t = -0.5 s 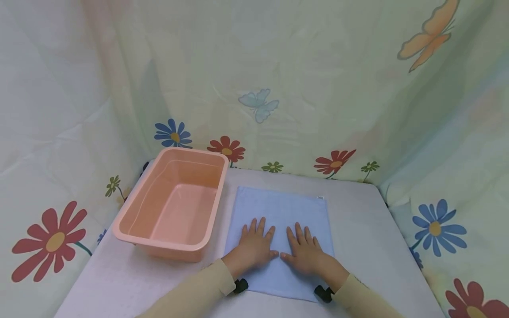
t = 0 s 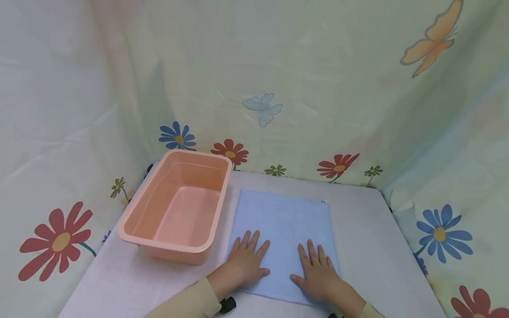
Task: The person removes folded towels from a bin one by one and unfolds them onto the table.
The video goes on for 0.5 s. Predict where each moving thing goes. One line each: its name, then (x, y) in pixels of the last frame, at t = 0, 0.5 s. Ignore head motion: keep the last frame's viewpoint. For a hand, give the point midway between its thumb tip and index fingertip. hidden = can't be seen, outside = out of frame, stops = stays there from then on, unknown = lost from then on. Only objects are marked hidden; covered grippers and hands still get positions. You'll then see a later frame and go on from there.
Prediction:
right hand: (305, 260) (313, 267)

